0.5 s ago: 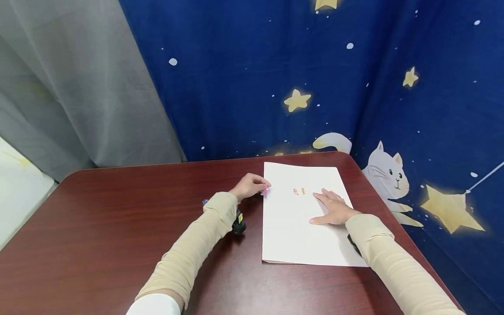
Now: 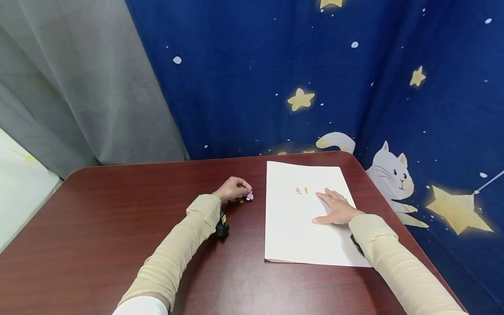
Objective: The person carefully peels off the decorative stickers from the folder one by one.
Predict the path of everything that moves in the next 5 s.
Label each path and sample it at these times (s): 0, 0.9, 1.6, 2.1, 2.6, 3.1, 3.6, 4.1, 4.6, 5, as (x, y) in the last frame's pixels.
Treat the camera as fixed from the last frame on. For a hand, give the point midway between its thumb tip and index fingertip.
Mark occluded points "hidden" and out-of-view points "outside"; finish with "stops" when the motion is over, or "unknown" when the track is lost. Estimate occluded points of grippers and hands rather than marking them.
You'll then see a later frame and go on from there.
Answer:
left hand: (246, 192) (244, 195) (243, 194) (244, 196) (264, 180) (293, 187) (294, 189) (293, 190) (292, 190) (285, 189)

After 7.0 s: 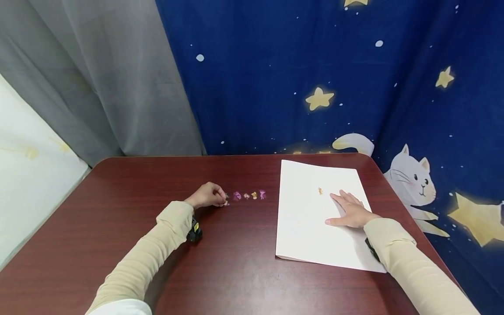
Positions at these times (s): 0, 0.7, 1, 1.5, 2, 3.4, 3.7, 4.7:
left hand: (219, 201) (219, 202) (219, 202) (218, 203) (223, 202) (315, 189) stops

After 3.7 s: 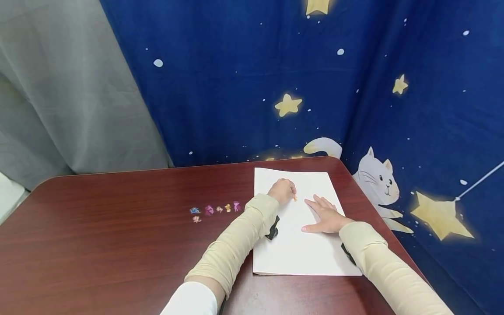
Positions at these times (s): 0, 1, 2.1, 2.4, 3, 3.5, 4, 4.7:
small yellow sticker: (295, 199) (295, 198) (233, 213) (218, 216) (209, 223) (209, 223) hidden hidden
left hand: (290, 196) (288, 197) (229, 209) (213, 213) (201, 220) (202, 220) (211, 221) (262, 218)

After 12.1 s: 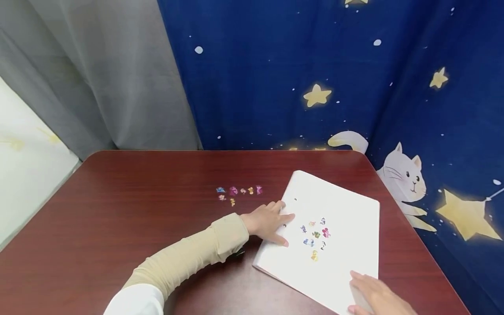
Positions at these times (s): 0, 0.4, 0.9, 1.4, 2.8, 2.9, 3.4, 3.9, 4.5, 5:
white folder: (326, 241) (315, 226) (319, 221) stops
small blue-purple sticker: (303, 228) (303, 228) (303, 228) (303, 228) (303, 217) (303, 217) (304, 218) (299, 214) (250, 197) (242, 199)
left hand: (288, 231) (283, 235) (284, 227) (295, 217) (298, 219) (298, 219) (297, 219) (293, 213) (247, 195) (238, 198)

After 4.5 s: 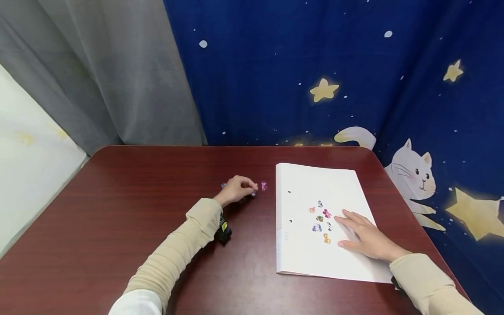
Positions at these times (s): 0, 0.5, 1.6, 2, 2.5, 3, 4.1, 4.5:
left hand: (251, 191) (242, 194) (242, 196) (244, 196) (284, 195) (307, 209) stops

